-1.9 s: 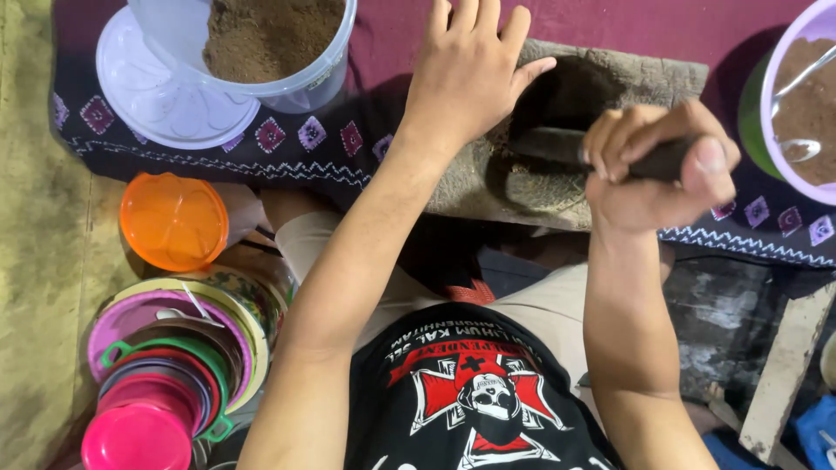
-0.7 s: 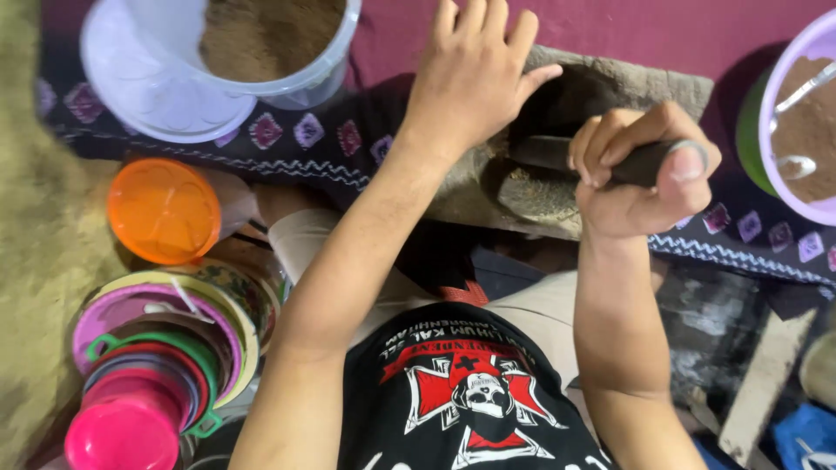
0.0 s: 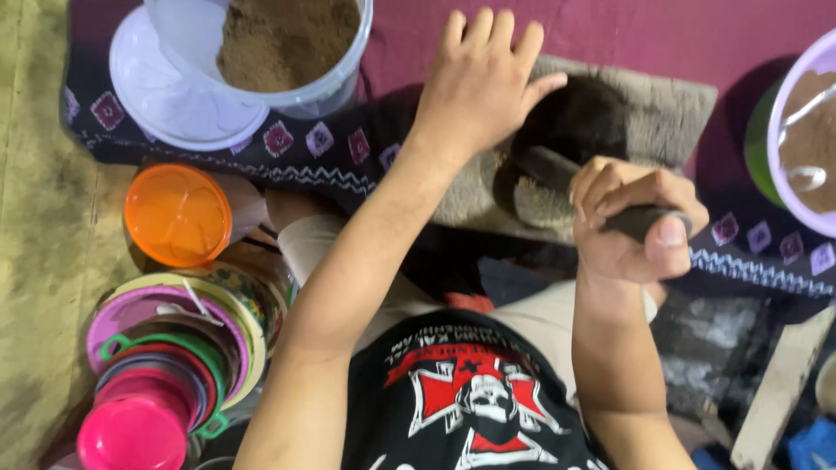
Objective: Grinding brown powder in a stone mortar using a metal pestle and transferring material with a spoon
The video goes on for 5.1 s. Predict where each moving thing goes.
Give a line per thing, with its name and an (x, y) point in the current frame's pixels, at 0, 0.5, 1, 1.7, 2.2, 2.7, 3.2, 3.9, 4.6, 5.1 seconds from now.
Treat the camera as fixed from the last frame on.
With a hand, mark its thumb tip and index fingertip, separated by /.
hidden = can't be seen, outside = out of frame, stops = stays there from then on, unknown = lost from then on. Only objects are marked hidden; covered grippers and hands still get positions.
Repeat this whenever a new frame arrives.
dark metal pestle: (594, 193) (622, 204) (650, 203) (649, 230) (607, 229) (584, 198) (591, 175) (590, 153) (606, 157) (599, 149)
left hand: (560, 72)/(516, 42) (563, 79)/(516, 53) (562, 85)/(514, 58) (554, 89)/(507, 67) (557, 79)/(516, 41) (556, 83)/(512, 49) (553, 83)/(510, 48) (556, 86)/(512, 50) (560, 86)/(512, 57) (564, 85)/(515, 59)
right hand: (666, 225)/(611, 221) (672, 273)/(670, 287) (757, 330)/(750, 308) (676, 313)/(706, 364) (687, 296)/(700, 299) (681, 234)/(635, 234) (705, 176)/(634, 190) (691, 134)/(630, 161) (729, 134)/(654, 151) (717, 134)/(663, 162)

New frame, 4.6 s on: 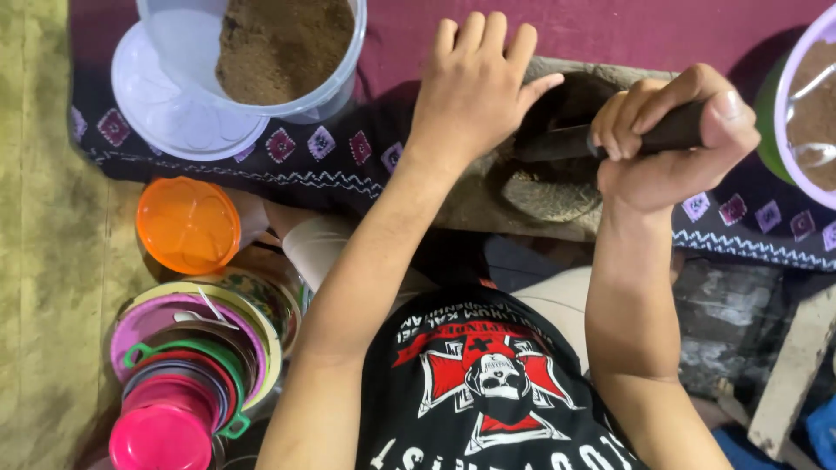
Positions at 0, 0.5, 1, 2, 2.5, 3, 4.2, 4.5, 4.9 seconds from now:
dark metal pestle: (611, 137) (604, 129) (685, 164) (605, 146) (611, 133) (596, 75) (570, 68) (585, 52) outside
metal spoon: (813, 153) (813, 153) (813, 153) (813, 153) (813, 153) (813, 153) (827, 174) outside outside
left hand: (562, 67)/(512, 38) (566, 65)/(516, 40) (567, 60)/outside (561, 57)/(510, 29) (563, 47)/(516, 15) (564, 130)/(597, 34) (595, 96)/(578, 96) (615, 92)/(571, 91) outside/(592, 12)
right hand: (738, 107)/(661, 129) (726, 108)/(670, 140) (725, 214)/(774, 183) (710, 125)/(644, 150) (729, 133)/(672, 127) (684, 62)/(624, 17) outside outside outside

